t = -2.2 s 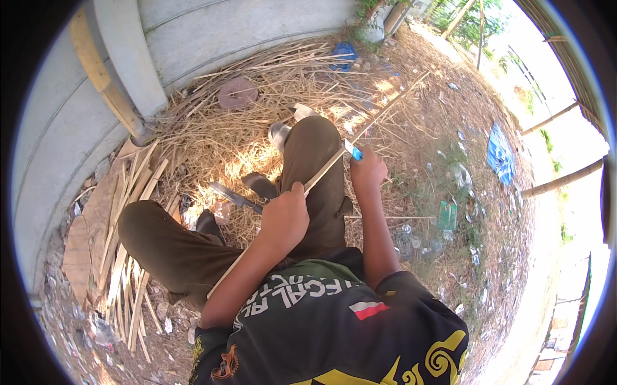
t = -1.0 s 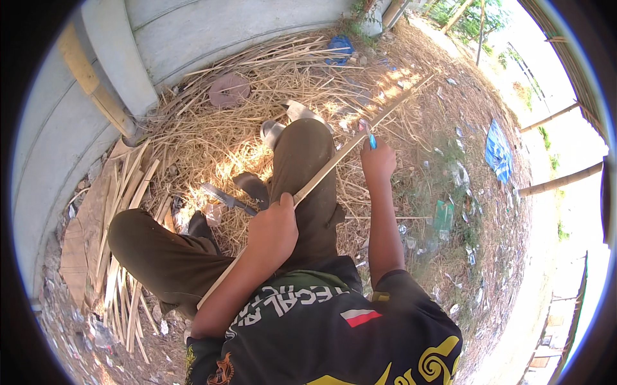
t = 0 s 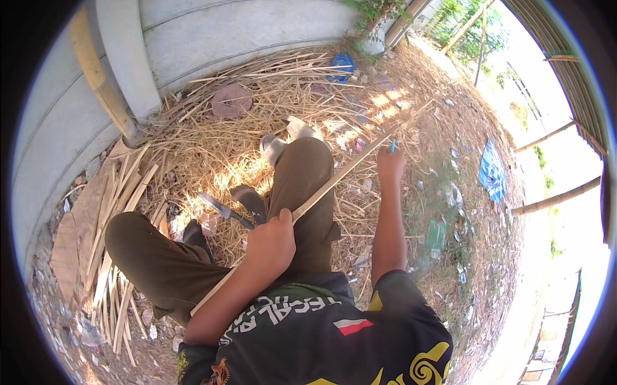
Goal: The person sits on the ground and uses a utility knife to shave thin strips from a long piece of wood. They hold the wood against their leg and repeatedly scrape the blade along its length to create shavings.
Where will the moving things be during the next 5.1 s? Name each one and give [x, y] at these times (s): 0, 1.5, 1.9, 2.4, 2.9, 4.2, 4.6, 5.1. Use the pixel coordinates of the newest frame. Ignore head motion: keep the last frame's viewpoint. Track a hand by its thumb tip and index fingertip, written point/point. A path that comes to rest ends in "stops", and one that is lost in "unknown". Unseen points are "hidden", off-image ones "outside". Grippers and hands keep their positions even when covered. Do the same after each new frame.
long bamboo strip: [314, 197] [305, 204] [292, 211] [274, 233] [254, 247] [283, 215] [296, 208] [287, 214]
blue utility knife: [392, 147] [321, 205] [320, 200] [310, 200] stops
left hand: [288, 227]/[284, 225] [292, 224]/[278, 227] [275, 233]/[261, 236] [241, 278]/[230, 280] [214, 304]/[205, 305] [255, 245]/[242, 247] [273, 233]/[258, 234] [260, 249]/[246, 248]
right hand: [384, 147]/[386, 157] [319, 212]/[328, 215] [316, 206]/[325, 210] [308, 207]/[317, 209] [308, 206]/[317, 209] [311, 204]/[320, 211] stops

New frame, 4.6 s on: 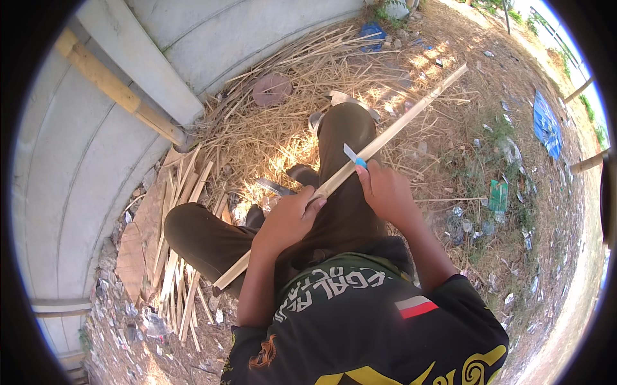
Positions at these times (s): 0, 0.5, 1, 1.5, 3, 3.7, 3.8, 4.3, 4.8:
long bamboo strip: [343, 173] [336, 181] [329, 192] [314, 212] [313, 211] [299, 224] [295, 226] [297, 217] [319, 192]
blue utility knife: [361, 164] [357, 163] [355, 168] [360, 161] [359, 159] [354, 163] [355, 162] [366, 152] [366, 158]
left hand: [323, 201]/[309, 204] [312, 219]/[299, 219] [305, 232]/[293, 233] [271, 273]/[269, 272] [277, 267]/[269, 268] [254, 294]/[246, 297] [246, 299]/[239, 301] [248, 277]/[243, 277] [284, 232]/[277, 231]
right hand: [359, 169]/[372, 179] [355, 169]/[369, 178] [352, 172]/[368, 180] [356, 166]/[370, 175] [356, 164]/[369, 175] [351, 166]/[366, 177] [350, 166]/[367, 177] [367, 155]/[371, 173] [363, 163]/[373, 177]

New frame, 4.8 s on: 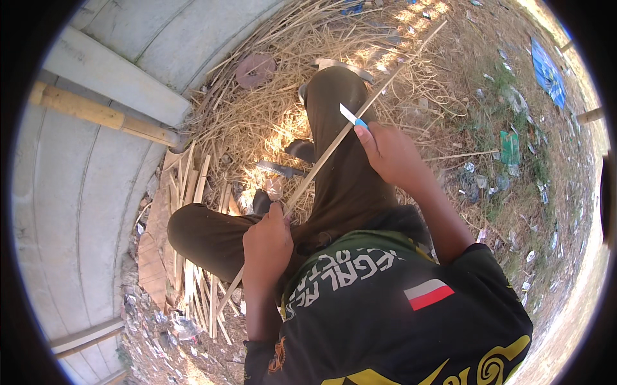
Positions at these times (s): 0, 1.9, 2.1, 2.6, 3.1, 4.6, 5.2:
long bamboo strip: [316, 168] [306, 193] [302, 201] [291, 221] [314, 174] [320, 168] [294, 205]
left hand: [286, 218]/[279, 217] [278, 252]/[273, 256] [270, 269]/[266, 272] [254, 307]/[250, 307] [283, 232]/[276, 233] [288, 230]/[282, 235] [254, 289]/[249, 289]

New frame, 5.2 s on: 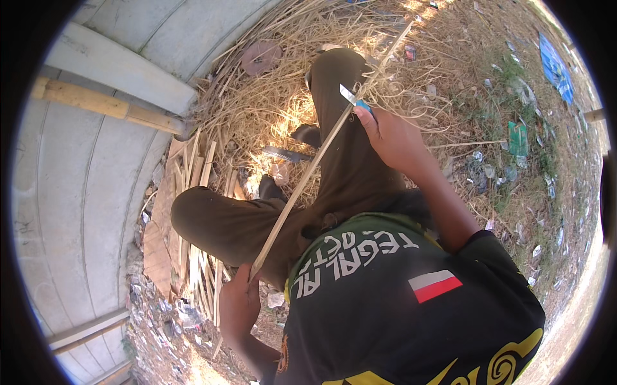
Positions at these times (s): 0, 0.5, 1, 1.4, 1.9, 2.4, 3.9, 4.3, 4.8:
long bamboo strip: [300, 188] [307, 175] [333, 128] [347, 116] [345, 118] [325, 148] [345, 117] [340, 123] [324, 150]
left hand: [257, 274]/[252, 274] [266, 257]/[265, 254] [303, 182]/[302, 188] [333, 151]/[332, 162] [329, 160]/[325, 168] [289, 214]/[285, 221] [329, 149]/[317, 155] [314, 173]/[303, 177] [294, 211]/[287, 211]

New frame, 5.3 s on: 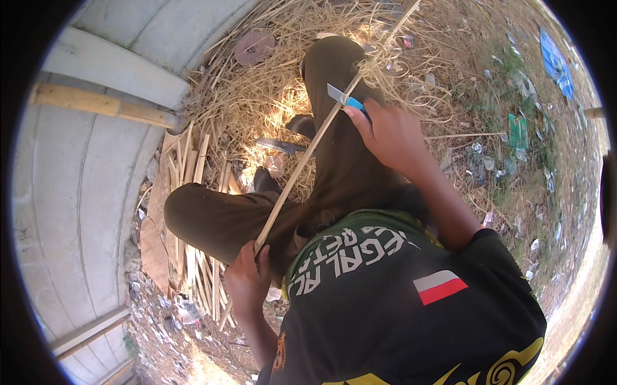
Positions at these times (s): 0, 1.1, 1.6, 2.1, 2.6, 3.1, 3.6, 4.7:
long bamboo strip: [300, 168] [333, 115] [336, 114] [319, 133] [295, 171] [291, 190] [194, 224] [136, 199]
blue utility knife: [354, 104] [359, 101] [360, 104] [360, 100] [364, 94] [360, 100] hidden [307, 160]
left hand: [263, 247]/[254, 246] [313, 158]/[298, 165] [316, 155]/[302, 163] [295, 181]/[282, 190] [264, 235]/[253, 240] [262, 261]/[253, 267] [192, 262]/[195, 282] [152, 159]/[138, 177]
right hand: [351, 109]/[372, 120] [358, 108]/[376, 118] [354, 112]/[377, 122] [350, 112]/[373, 121] [354, 104]/[375, 118] [355, 110]/[379, 120] [259, 152]/[303, 150] [209, 136]/[205, 135]

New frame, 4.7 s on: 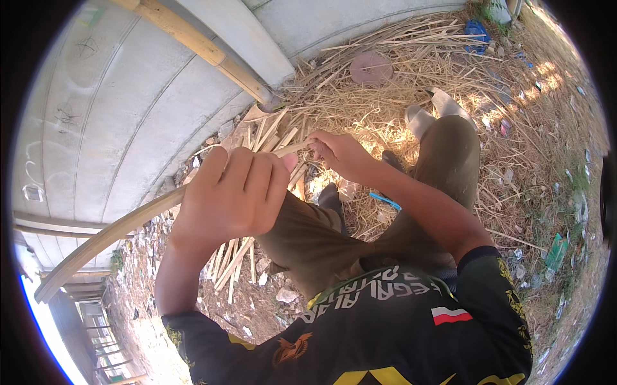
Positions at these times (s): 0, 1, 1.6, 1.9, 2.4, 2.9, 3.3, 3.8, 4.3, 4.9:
long bamboo strip: [227, 173] [229, 100] [245, 110] [237, 107] [223, 103] [217, 116] [220, 132] [245, 124] [241, 125] [240, 126]
large dark knife: [362, 179] [362, 179] [362, 179] [352, 181] [359, 172] [317, 134] [318, 151] [329, 149] [333, 156] [327, 156]
left hand: [277, 158]/[256, 168] [188, 51]/[227, 61] [186, 74]/[233, 87] [193, 63]/[238, 79] [180, 104]/[230, 102] [181, 118]/[229, 119] [163, 138]/[209, 135] [175, 133]/[224, 128] [176, 126]/[223, 127] [177, 127]/[226, 125]
right hand: [315, 146]/[310, 141] [309, 124]/[313, 119] [378, 192]/[386, 190] [365, 197]/[373, 194] [368, 184]/[376, 187] [336, 155]/[343, 156] [326, 169]/[335, 171] [335, 170]/[343, 171] [340, 177]/[348, 178] [332, 174]/[339, 174]

